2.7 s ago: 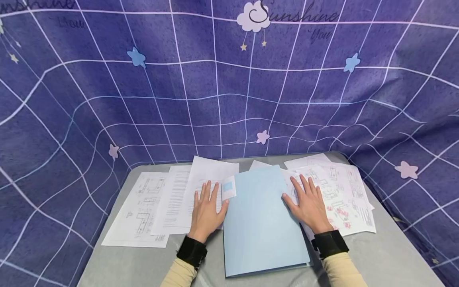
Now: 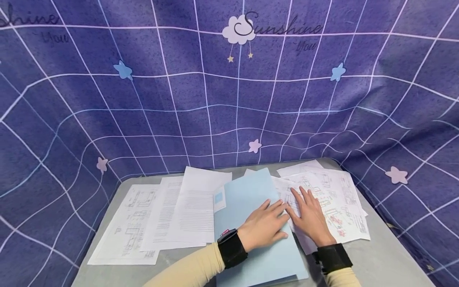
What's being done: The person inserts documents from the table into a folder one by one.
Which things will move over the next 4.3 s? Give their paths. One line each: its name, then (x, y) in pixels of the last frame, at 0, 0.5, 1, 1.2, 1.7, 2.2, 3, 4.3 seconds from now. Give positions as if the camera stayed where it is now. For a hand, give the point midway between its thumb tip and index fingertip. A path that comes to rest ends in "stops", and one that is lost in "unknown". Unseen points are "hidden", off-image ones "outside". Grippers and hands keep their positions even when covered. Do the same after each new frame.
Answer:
light blue folder: (257, 229) (251, 226) (246, 225) (243, 226) (232, 235) (217, 236) (213, 238) (215, 240)
left hand: (283, 226) (272, 219) (261, 215) (251, 213) (208, 210) (160, 217) (138, 227) (192, 232)
right hand: (284, 199) (280, 203) (252, 219) (252, 223) stops

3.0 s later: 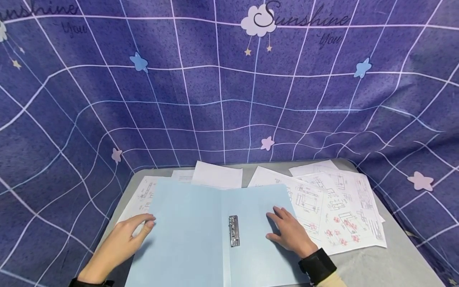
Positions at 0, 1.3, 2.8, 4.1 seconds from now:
left hand: (150, 220) (202, 228) (227, 227) (227, 228)

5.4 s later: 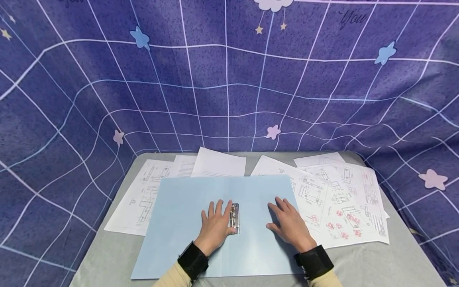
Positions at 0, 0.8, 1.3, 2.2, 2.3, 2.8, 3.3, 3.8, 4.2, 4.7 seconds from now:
left hand: (229, 216) (231, 218) (230, 223) (228, 226) (228, 226) (228, 226) (228, 220) (226, 209) (225, 202) (226, 199)

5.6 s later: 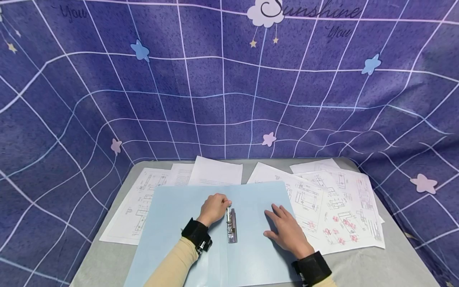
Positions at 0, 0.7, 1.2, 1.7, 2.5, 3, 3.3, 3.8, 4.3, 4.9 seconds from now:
left hand: (224, 205) (223, 203) (220, 228) unknown
right hand: (260, 223) (260, 223) (261, 222) (261, 222) (260, 222) (261, 222) (264, 216) (283, 205) (305, 201) (327, 200)

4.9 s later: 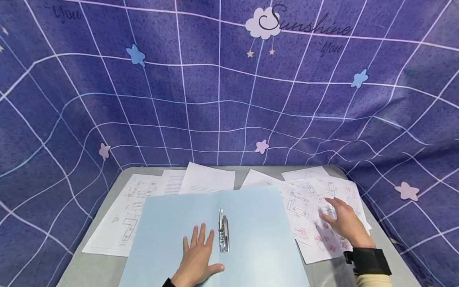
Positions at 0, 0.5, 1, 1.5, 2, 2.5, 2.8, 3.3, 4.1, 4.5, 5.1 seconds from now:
drawing sheet with red stamps: (323, 218) (323, 218) (323, 218) (323, 218) (323, 218) (322, 217) (322, 216) (322, 219) (323, 218) (329, 214) (349, 208)
right hand: (318, 207) (327, 209) (329, 214) (328, 218) (327, 218) (327, 217) (329, 215) (337, 218) (340, 217) (351, 208) (382, 201)

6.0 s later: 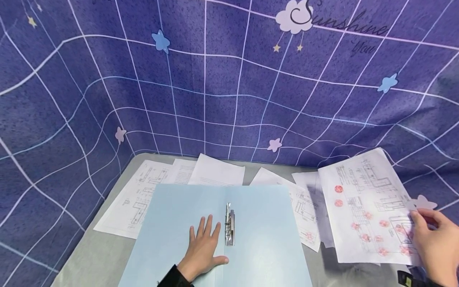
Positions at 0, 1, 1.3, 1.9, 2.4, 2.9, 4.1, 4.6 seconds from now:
drawing sheet with red stamps: (367, 207) (297, 216) (284, 219) (270, 226) (265, 227) (265, 229) (265, 234) (263, 233)
right hand: (412, 212) (329, 216) (315, 217) (297, 223) (293, 225) (292, 228) (293, 234) (290, 234)

